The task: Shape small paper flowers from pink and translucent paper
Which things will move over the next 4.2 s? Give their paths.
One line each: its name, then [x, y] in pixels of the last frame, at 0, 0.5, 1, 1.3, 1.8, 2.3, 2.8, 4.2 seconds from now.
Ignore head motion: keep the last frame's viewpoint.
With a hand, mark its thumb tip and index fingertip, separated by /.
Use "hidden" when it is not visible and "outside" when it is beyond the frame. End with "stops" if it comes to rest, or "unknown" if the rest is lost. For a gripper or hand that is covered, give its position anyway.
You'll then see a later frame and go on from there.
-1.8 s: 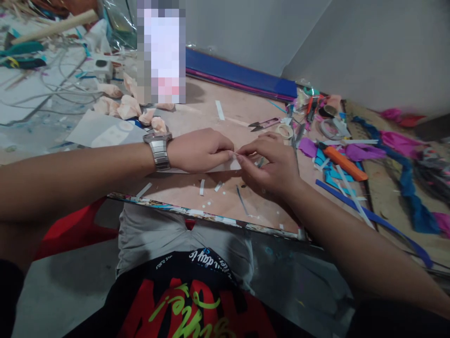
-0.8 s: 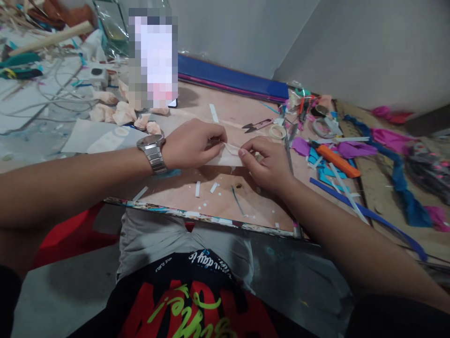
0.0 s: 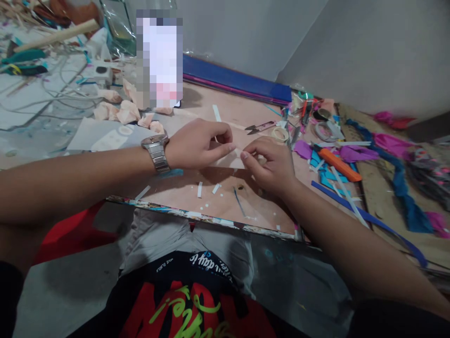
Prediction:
long translucent pale pink paper strip: [229, 161] [229, 162] [227, 169] [225, 168] [218, 171] [217, 169] [222, 167] [228, 166]
left hand: [233, 147]/[228, 149] [223, 149]/[224, 155] [234, 160]/[225, 167] [232, 155]/[225, 164] [229, 160]/[221, 169] [231, 157]/[222, 167] [230, 155]/[226, 163] [232, 158]/[225, 161]
right hand: [241, 153]/[244, 162] [239, 155]/[241, 164] [231, 160]/[233, 162] [231, 160]/[232, 160] [233, 159]/[231, 160] [234, 158]/[231, 161] [234, 157]/[232, 159] [238, 159]/[239, 161]

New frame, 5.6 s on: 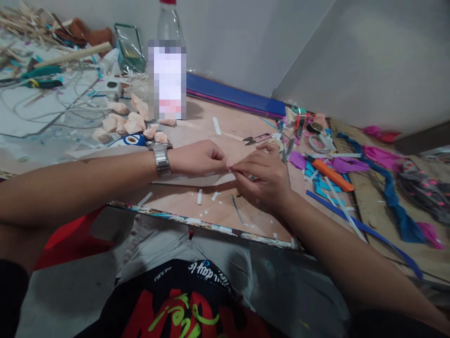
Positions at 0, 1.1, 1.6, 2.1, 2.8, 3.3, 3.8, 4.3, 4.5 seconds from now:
long translucent pale pink paper strip: [219, 178] [230, 175] [230, 177] [226, 178] [226, 175] [222, 177] stops

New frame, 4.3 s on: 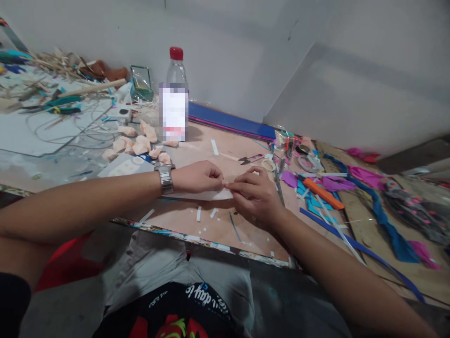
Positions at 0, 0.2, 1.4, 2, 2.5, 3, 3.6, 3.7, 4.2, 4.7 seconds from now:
left hand: [227, 183]/[216, 191] [227, 184]/[217, 191] [227, 185]/[222, 189] [225, 187]/[221, 189] [228, 187]/[218, 191] [227, 189]/[216, 195] [220, 190]/[219, 192] [218, 193]/[217, 193] [211, 193]/[217, 192] [222, 189]/[219, 195]

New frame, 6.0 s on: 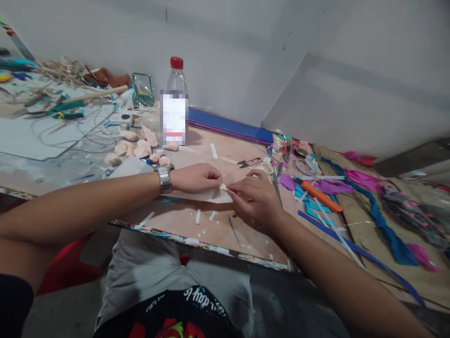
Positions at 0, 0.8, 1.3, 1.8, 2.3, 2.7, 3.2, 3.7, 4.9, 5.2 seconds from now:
long translucent pale pink paper strip: [215, 196] [218, 197] [223, 196] [224, 197] [225, 197] [224, 195] [223, 191] [219, 201] [211, 199] [209, 200]
left hand: [220, 185]/[213, 190] [225, 188]/[219, 193] [223, 189]/[219, 192] [224, 189]/[219, 190] [226, 190]/[215, 192] [225, 187]/[217, 189] [218, 182]/[211, 185] [225, 192]/[214, 198] stops

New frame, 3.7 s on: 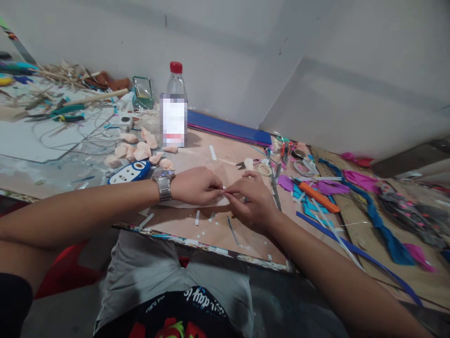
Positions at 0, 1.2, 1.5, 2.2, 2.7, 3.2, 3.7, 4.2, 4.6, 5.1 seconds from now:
long translucent pale pink paper strip: [217, 202] [210, 201] [208, 201] [211, 200] [214, 199] [222, 195] [222, 196] [219, 188] [218, 194] [219, 188]
left hand: [224, 193]/[213, 200] [224, 193]/[214, 197] [223, 191]/[213, 197] [222, 190]/[214, 195] [227, 189]/[218, 196] [222, 188]/[217, 193] [223, 189]/[218, 194] [226, 178]/[220, 185] [228, 184]/[222, 191] [225, 179]/[218, 185]
right hand: [226, 193]/[224, 194] [225, 190]/[224, 193] [227, 191]/[224, 194] [225, 189]/[225, 191] [227, 190]/[225, 192] [229, 188]/[227, 191] [230, 189]/[229, 190] [230, 193]/[231, 183] [225, 192]/[228, 189] [232, 192]/[232, 194]

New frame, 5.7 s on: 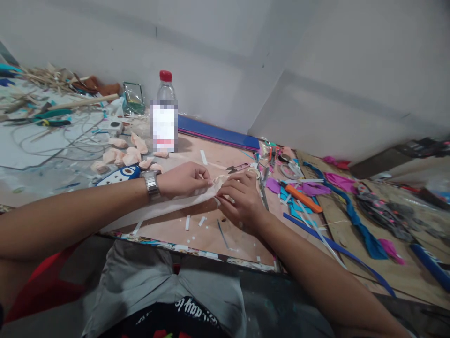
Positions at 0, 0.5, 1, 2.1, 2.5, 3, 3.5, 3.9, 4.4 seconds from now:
long translucent pale pink paper strip: [207, 194] [205, 199] [203, 202] [206, 203] [206, 199] [210, 202] [212, 195] [209, 202] [207, 205]
left hand: [215, 183]/[208, 188] [217, 188]/[210, 191] [218, 188]/[209, 188] [218, 193]/[208, 196] [208, 189]/[208, 193] [213, 195]/[209, 197] [202, 185]/[203, 187] [204, 190]/[205, 194] [209, 190]/[204, 197]
right hand: [218, 194]/[218, 196] [218, 197]/[215, 197] [216, 203]/[209, 200] [220, 195]/[216, 186] [216, 193]/[216, 191] [218, 194]/[219, 197] [222, 195]/[222, 197] [221, 197]/[220, 199] [219, 198]/[218, 199]

